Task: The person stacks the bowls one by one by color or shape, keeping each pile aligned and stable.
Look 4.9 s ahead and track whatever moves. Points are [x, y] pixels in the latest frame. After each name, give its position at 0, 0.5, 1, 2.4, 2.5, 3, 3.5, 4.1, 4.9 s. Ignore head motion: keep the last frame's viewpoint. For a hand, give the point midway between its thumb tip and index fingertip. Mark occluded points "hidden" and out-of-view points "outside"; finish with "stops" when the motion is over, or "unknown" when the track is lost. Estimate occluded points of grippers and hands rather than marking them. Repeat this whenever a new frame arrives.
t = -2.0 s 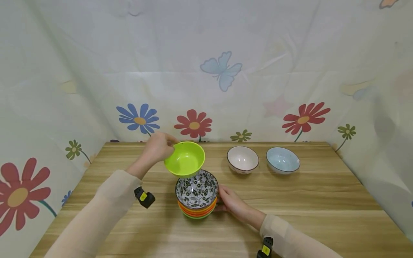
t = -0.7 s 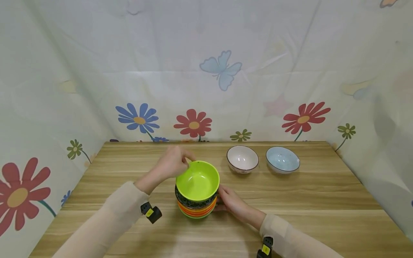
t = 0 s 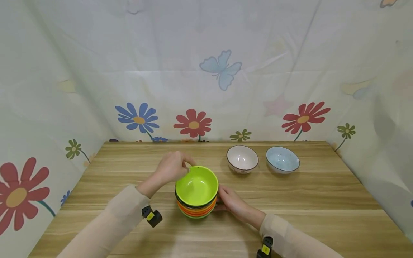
left hand: [194, 167] [194, 168] [194, 168] [190, 161] [189, 160] [185, 163] [182, 171] [182, 178] [184, 183]

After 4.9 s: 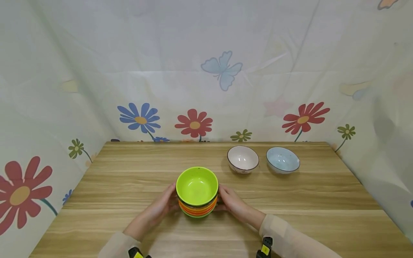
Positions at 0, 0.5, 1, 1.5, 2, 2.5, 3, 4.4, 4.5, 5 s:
right hand: [214, 185] [214, 184] [215, 185] [219, 182] [220, 181] [221, 180] [228, 167] [254, 150] [255, 151] [259, 157]

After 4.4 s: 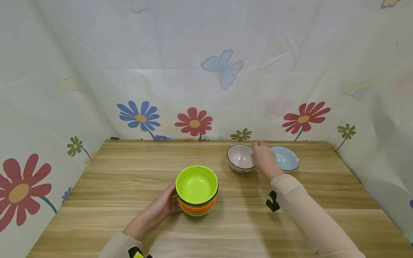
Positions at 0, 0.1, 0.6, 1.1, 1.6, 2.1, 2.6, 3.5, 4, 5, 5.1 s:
white ceramic bowl with dark rim: [243, 158] [243, 158] [243, 158] [242, 158] [243, 158] [243, 158] [243, 158] [241, 159] [239, 159] [233, 155] [232, 155]
right hand: [254, 149] [255, 150] [259, 156] [258, 156] [258, 155] [257, 154] [257, 155] [255, 152] [253, 149] [247, 146] [246, 146]

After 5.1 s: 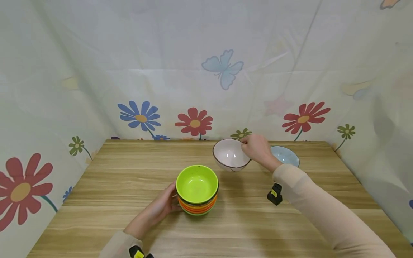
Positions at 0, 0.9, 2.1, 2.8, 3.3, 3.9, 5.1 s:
white ceramic bowl with dark rim: [232, 155] [220, 155] [205, 164] [198, 176] [197, 179] stops
right hand: [246, 146] [233, 142] [218, 147] [211, 158] [210, 161] stops

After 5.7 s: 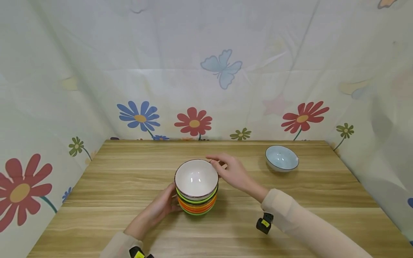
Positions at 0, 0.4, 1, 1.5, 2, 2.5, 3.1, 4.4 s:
right hand: [211, 160] [220, 166] [243, 163] [261, 153] [277, 149] [285, 152] [293, 154] [295, 157]

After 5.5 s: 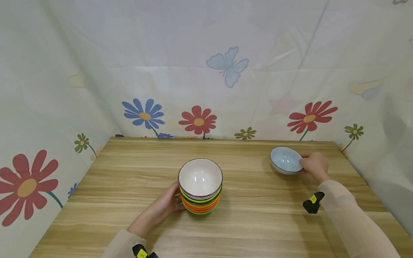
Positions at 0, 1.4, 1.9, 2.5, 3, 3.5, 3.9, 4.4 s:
light blue ceramic bowl: [286, 161] [261, 156] [251, 154] [242, 150] [234, 148] [224, 151] [215, 155] [206, 163]
right hand: [301, 157] [275, 148] [263, 144] [255, 139] [248, 135] [238, 136] [229, 139] [220, 147]

